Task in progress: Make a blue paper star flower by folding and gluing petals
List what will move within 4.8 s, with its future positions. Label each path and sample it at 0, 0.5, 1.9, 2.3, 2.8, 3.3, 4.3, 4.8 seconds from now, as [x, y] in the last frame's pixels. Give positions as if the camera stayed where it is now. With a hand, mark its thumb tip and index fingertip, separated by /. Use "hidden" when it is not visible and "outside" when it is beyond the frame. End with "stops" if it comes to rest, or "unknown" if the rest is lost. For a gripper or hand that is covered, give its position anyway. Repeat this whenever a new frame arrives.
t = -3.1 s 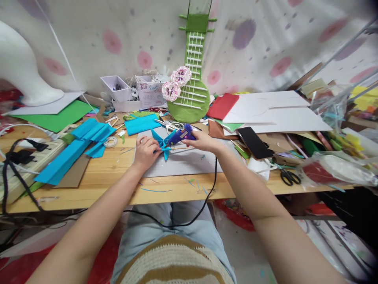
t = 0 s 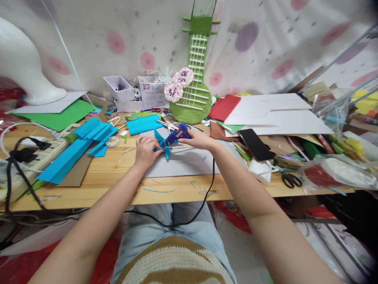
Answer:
blue hot glue gun: [179, 133] [186, 133] [204, 128] [208, 129] stops
right hand: [178, 140]/[180, 137] [185, 140]/[186, 137] [197, 133]/[201, 127] [170, 150]/[171, 148] stops

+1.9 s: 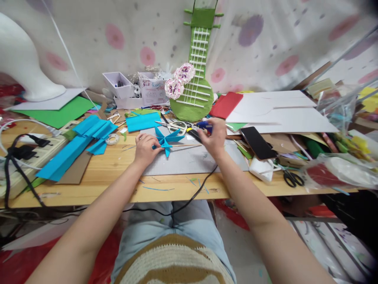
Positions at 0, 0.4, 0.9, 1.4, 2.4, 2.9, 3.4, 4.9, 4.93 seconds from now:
right hand: [198, 130]/[202, 124] [171, 147]/[171, 146] [170, 147]/[170, 148] [170, 146]/[170, 148] [169, 147]/[170, 148] [170, 147]/[171, 149] [170, 148]/[170, 149] [171, 141]/[171, 141] [171, 140]/[171, 141]

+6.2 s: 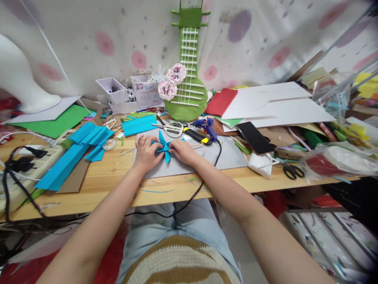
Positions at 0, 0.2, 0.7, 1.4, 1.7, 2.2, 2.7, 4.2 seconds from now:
blue hot glue gun: [206, 125] [206, 125] [206, 125] [206, 125] [206, 125] [206, 125] [206, 125] [183, 134]
right hand: [170, 150]/[169, 149] [169, 150]/[169, 150] [170, 151]/[170, 150] [171, 150]/[170, 151] [170, 152]/[170, 151] [170, 150]/[170, 150] [170, 150]/[170, 151] [181, 140]/[185, 139]

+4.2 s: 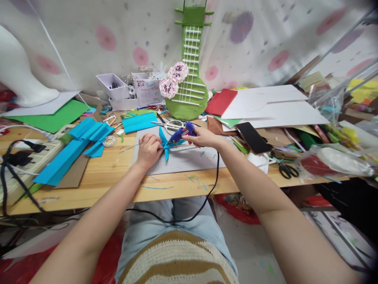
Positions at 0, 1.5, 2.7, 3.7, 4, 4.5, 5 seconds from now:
blue paper star flower: [166, 145] [165, 142] [164, 144] [164, 144] [162, 137] stops
blue hot glue gun: [184, 132] [204, 117] [208, 125] stops
right hand: [182, 138]/[185, 137] [201, 123]/[202, 123] [170, 146]/[168, 147] [170, 145]/[168, 145] [168, 143]/[169, 143] stops

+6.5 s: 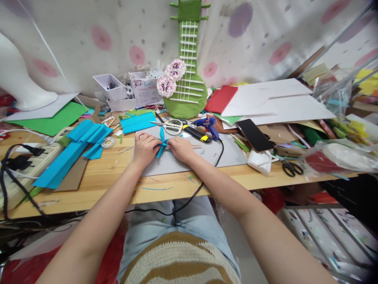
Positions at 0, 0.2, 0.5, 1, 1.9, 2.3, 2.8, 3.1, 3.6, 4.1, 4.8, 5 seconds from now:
blue paper star flower: [163, 143] [163, 143] [162, 143] [162, 143] [162, 143] [162, 143] [162, 143] [162, 144] [162, 143] [161, 141] [159, 139] [157, 138]
left hand: [161, 144]/[163, 145] [161, 145]/[162, 147] [161, 144]/[162, 147] [160, 144]/[162, 147] [158, 143]/[159, 147] [159, 145]/[159, 146] [159, 145]/[159, 147] [159, 145]/[159, 148] [159, 145]/[158, 147] [156, 145]/[157, 144] [158, 144]/[155, 145] [154, 142]/[153, 144]

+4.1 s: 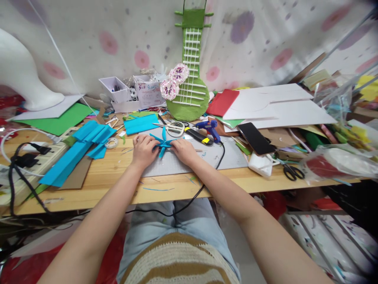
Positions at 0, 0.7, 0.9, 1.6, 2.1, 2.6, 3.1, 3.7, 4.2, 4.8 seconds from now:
blue paper star flower: [164, 143] [161, 140] [159, 139] [157, 138] [154, 138] [157, 135] [157, 138] [157, 138] [155, 141] [156, 142]
left hand: [158, 146]/[159, 145] [160, 145]/[158, 147] [156, 143]/[155, 145] [152, 142]/[149, 141] [158, 143]/[151, 137] unknown
right hand: [171, 149]/[170, 146] [167, 146]/[168, 147] [168, 146]/[169, 147] [163, 143]/[163, 140] [161, 143]/[159, 144] [161, 144]/[161, 144] [164, 145]/[162, 145] [163, 145]/[160, 145] [159, 148]/[158, 147] [162, 146]/[163, 144]

